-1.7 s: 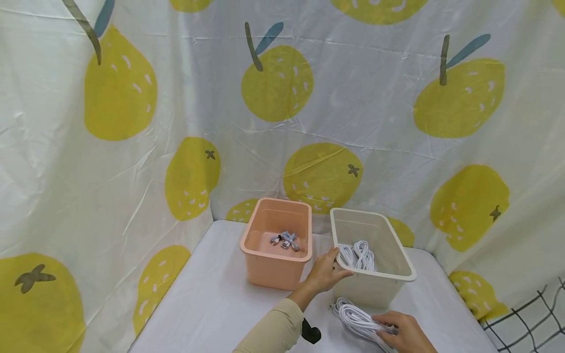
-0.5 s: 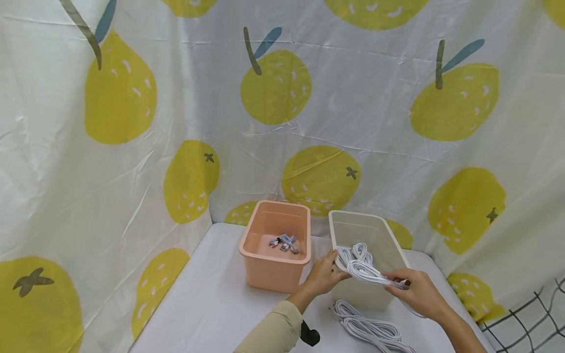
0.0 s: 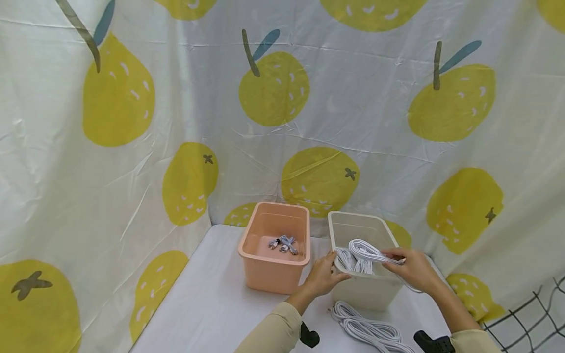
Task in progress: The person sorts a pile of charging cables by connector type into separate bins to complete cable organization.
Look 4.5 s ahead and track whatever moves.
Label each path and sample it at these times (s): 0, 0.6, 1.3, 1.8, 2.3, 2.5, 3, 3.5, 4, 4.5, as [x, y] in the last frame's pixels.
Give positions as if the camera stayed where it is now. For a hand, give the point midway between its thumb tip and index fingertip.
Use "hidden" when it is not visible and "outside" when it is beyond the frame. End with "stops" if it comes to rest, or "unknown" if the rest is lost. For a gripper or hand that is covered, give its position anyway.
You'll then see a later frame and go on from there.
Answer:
coiled white charging cable: [381, 258] [376, 243] [368, 234] hidden hidden hidden hidden hidden hidden hidden
right hand: [388, 260] [383, 245] [374, 234] [377, 226] [373, 233] [373, 232] [373, 236] [373, 242] [375, 247] [376, 262]

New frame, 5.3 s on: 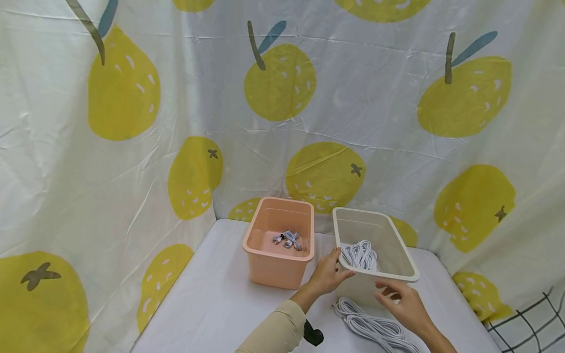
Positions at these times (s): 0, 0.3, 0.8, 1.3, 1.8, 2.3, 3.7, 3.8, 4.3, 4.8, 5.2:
coiled white charging cable: [378, 331] [378, 331] [378, 331] [376, 330] [376, 330] [378, 328] [395, 292] [395, 290] [396, 275] [397, 255] [392, 243]
right hand: [382, 292] [381, 309] [381, 331] [380, 341] [382, 338] [386, 332] [401, 297] [401, 294] [403, 279] [402, 259] [396, 246]

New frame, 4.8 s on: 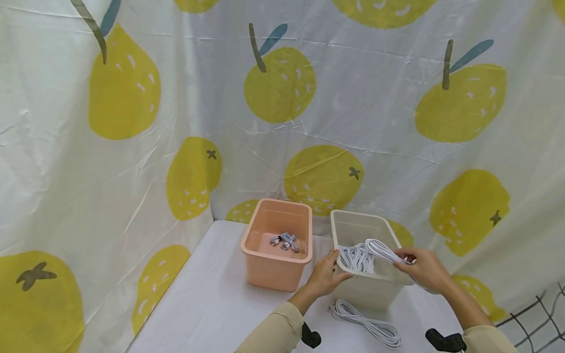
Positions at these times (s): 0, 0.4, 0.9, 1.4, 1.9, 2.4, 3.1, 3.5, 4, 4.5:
coiled white charging cable: [395, 258] [390, 246] [376, 237] [361, 243] hidden hidden hidden hidden hidden hidden
right hand: [400, 262] [394, 249] [380, 236] [375, 223] [374, 229] [369, 226] [370, 234] [372, 240] [376, 253] [380, 277]

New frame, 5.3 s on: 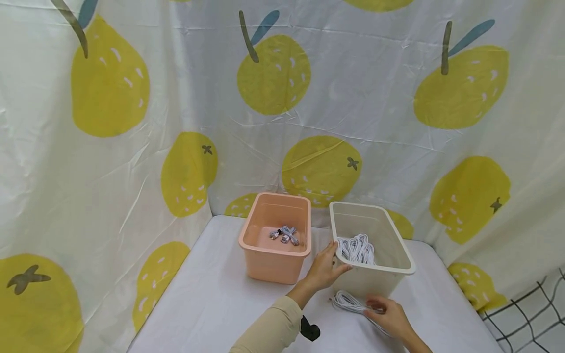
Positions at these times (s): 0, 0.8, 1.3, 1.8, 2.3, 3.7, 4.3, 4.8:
coiled white charging cable: [365, 310] [367, 312] [368, 309] [370, 306] [374, 301] [387, 289] [394, 269] [395, 254]
right hand: [371, 308] [371, 317] [373, 313] [376, 311] [380, 306] [394, 293] [405, 274] [403, 260]

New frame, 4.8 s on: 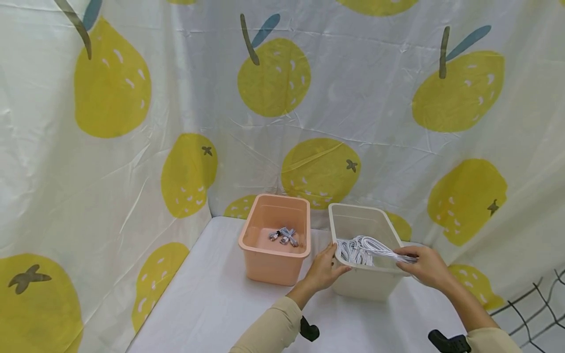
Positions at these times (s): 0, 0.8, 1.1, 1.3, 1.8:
coiled white charging cable: [394, 255] [385, 237] [377, 231] [373, 226] [350, 244]
right hand: [402, 261] [391, 242] [384, 234] [379, 226] [373, 227]

